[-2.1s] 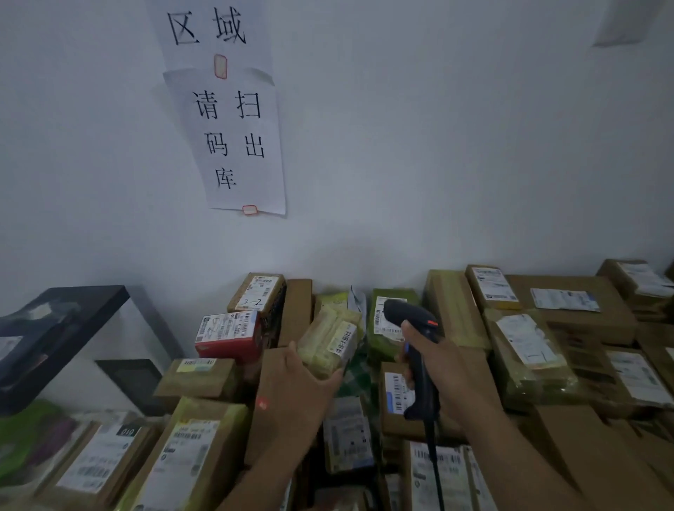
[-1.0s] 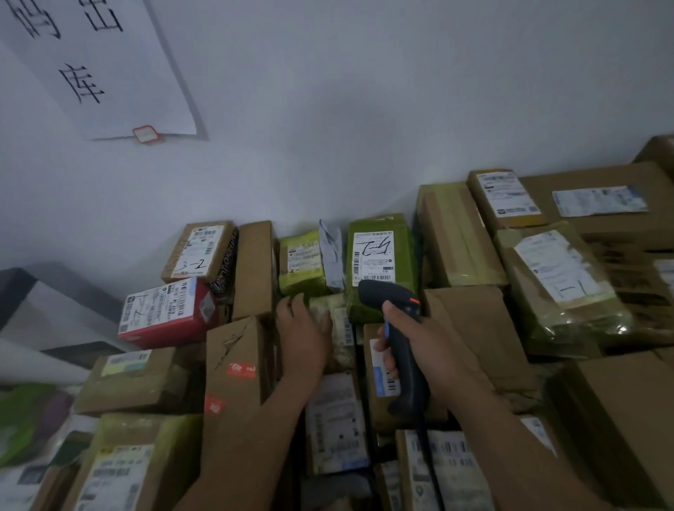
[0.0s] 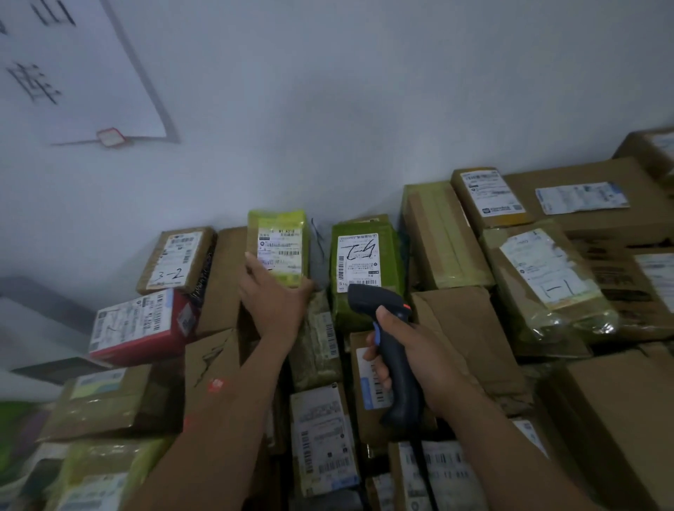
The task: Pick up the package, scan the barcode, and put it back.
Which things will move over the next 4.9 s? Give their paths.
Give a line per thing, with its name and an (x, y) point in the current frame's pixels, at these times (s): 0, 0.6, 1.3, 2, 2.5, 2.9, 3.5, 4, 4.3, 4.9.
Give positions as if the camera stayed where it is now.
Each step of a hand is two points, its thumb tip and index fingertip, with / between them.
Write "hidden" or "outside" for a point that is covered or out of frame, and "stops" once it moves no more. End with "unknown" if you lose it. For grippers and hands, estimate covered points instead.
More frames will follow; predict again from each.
black handheld barcode scanner: (391, 337) (442, 422) outside hidden (442, 469) (427, 257) (392, 273) (396, 278) (397, 279) (409, 380)
yellow tape-wrapped box: (278, 247) (304, 371) outside outside (194, 413) (331, 246) (366, 267) stops
grey plastic mailer bag: (304, 267) (304, 267) (304, 267) (304, 267) (304, 267) (304, 267) (297, 266) (300, 267) (286, 233) (214, 242)
left hand: (310, 278)/(247, 255) (324, 406)/(211, 340) outside outside (206, 472)/(116, 424) (320, 270)/(301, 261) (305, 275)/(282, 270) (317, 286)/(272, 271) (309, 262)/(262, 250) (226, 305)/(177, 277)
right hand: (375, 312)/(367, 348) (438, 409)/(382, 386) outside unknown

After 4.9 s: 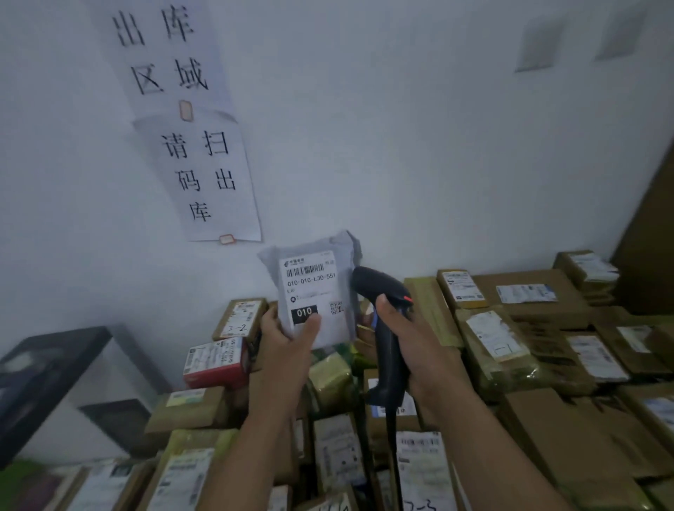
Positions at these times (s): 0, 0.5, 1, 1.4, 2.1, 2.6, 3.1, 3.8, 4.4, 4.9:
black handheld barcode scanner: (388, 321) (313, 279) (322, 311) (340, 297) (383, 312) (384, 313) (395, 312) (379, 335) (380, 338) (381, 342)
yellow tape-wrapped box: (375, 336) (375, 336) (375, 336) (375, 336) (375, 336) (375, 336) (374, 313) (322, 322) (327, 326) (327, 326)
grey plastic mailer bag: (313, 290) (214, 276) (207, 292) (241, 294) (318, 329) (328, 325) (323, 321) hidden hidden hidden
left hand: (315, 318)/(291, 306) (223, 306)/(197, 298) (220, 318)/(191, 311) (247, 320)/(228, 310) (312, 342)/(305, 343) (325, 319)/(319, 316) (365, 314)/(363, 308) (313, 332)/(305, 329) (343, 394)/(329, 348) (335, 357)/(339, 348)
right hand: (372, 297)/(362, 309) (269, 253)/(294, 286) (281, 287)/(304, 323) (309, 277)/(323, 307) (371, 296)/(368, 317) (374, 297)/(371, 318) (385, 296)/(383, 315) (367, 319)/(368, 341) (367, 321)/(369, 344) (368, 328)/(372, 350)

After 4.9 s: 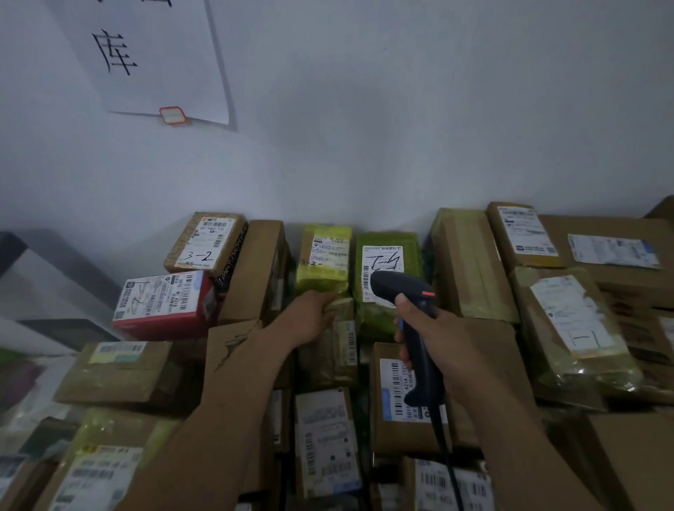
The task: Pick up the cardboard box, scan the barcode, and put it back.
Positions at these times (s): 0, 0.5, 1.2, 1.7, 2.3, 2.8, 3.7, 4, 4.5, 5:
black handheld barcode scanner: (413, 321) (430, 336) (441, 347) (460, 439) outside outside hidden hidden hidden hidden
small tan tape-wrapped package: (332, 342) (339, 353) (337, 362) (330, 363) stops
left hand: (334, 311)/(339, 297) (332, 324)/(337, 305) (340, 336)/(330, 304) (321, 396)/(317, 363) outside outside outside outside outside outside
right hand: (397, 299)/(394, 326) (405, 308)/(410, 337) (416, 318)/(421, 349) (407, 397)/(431, 436) outside outside unknown

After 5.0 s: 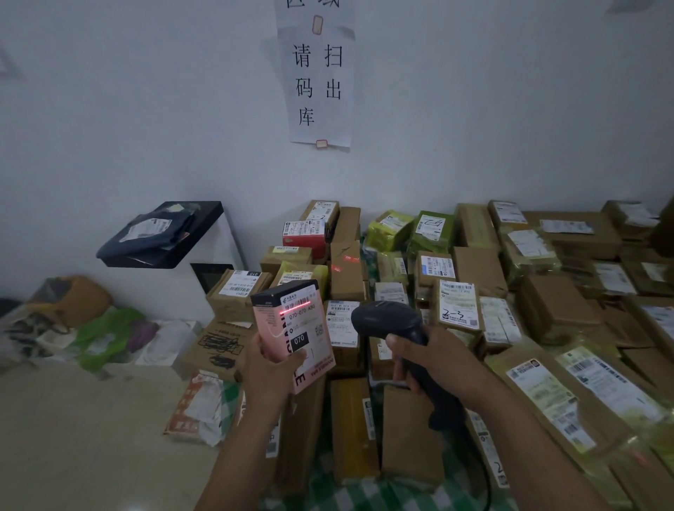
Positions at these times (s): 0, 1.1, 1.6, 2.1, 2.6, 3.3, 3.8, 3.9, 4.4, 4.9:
black handheld barcode scanner: (405, 345) (477, 402) (456, 402) (441, 402) (420, 377) (455, 374) (443, 393) (440, 392) (448, 397) (472, 412)
pink box with 070 label: (294, 335) (427, 423) (443, 439) stops
slim orange-brown cardboard box: (354, 429) (354, 429) (360, 406) (351, 407) (356, 390) (336, 354) (328, 358) (328, 361) (338, 399) (359, 425)
left hand: (304, 353)/(277, 334) (408, 411)/(408, 408) (384, 412)/(378, 413) (368, 443)/(325, 411) (316, 390)/(327, 392) (327, 365)/(298, 349) (322, 373)/(280, 351) (320, 372)/(280, 353) (334, 421)/(301, 389) (349, 463)/(345, 432)
right hand: (385, 337)/(392, 359) (452, 387)/(455, 408) (432, 394)/(441, 417) (420, 396)/(428, 413) (405, 377)/(398, 376) (433, 363)/(432, 378) (420, 385)/(427, 400) (417, 387)/(428, 407) (426, 383)/(428, 400) (450, 398)/(454, 421)

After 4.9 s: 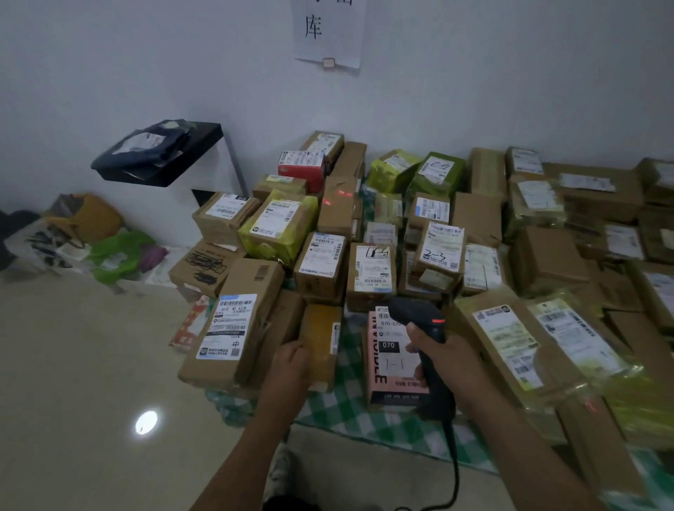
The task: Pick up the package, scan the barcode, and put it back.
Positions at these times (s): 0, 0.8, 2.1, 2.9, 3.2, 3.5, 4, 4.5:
black handheld barcode scanner: (425, 342) (384, 337) (346, 243) (342, 250) (341, 256) (348, 258) (424, 261) (421, 243)
pink box with 070 label: (394, 358) (325, 342) (311, 323) stops
small brown box with white label: (321, 261) (321, 261) (272, 188) (223, 182) (229, 187) (248, 193) (333, 222) (384, 236)
left hand: (308, 377)/(310, 351) (311, 347)/(299, 332) (320, 255)/(285, 228) (252, 219)/(238, 196) (252, 219)/(237, 196) (262, 222)/(250, 199) (323, 236)/(314, 240) (374, 259)/(368, 271)
right hand: (406, 326)/(408, 349) (362, 326)/(366, 346) (333, 224)/(340, 246) (326, 255)/(336, 260) (324, 258)/(335, 266) (330, 259)/(339, 271) (407, 247)/(406, 273) (402, 235)/(407, 253)

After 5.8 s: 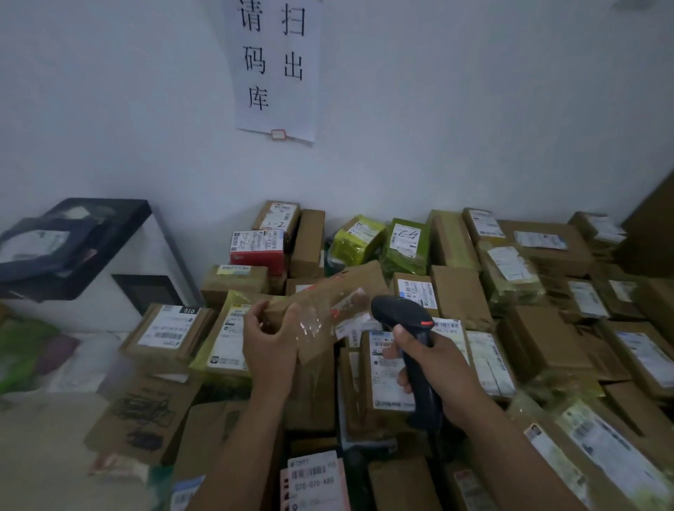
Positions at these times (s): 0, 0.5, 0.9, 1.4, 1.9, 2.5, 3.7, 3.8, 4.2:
black handheld barcode scanner: (413, 342) (419, 335) (416, 341) (376, 381) (370, 381) (409, 356) (484, 342) (459, 338) (376, 350)
small brown box with white label: (388, 377) (388, 377) (388, 377) (388, 377) (388, 377) (388, 377) (395, 382) (393, 380) (364, 390)
long cardboard box with red stickers: (326, 311) (326, 328) (317, 336) (272, 325) (275, 327) (283, 295) (452, 311) stops
left hand: (290, 306)/(268, 297) (264, 313)/(274, 313) (288, 337)/(261, 313) (250, 296)/(209, 277) (272, 295)/(236, 272) (263, 277)/(215, 258) (415, 364)/(417, 338) (393, 345)/(396, 326) (337, 395)/(302, 362)
right hand: (391, 328)/(388, 344) (407, 332)/(399, 329) (393, 328)/(397, 329) (353, 393)/(363, 387) (351, 403)/(360, 392) (389, 359)/(398, 367) (462, 328)/(462, 352) (437, 327)/(440, 349) (357, 351)/(365, 368)

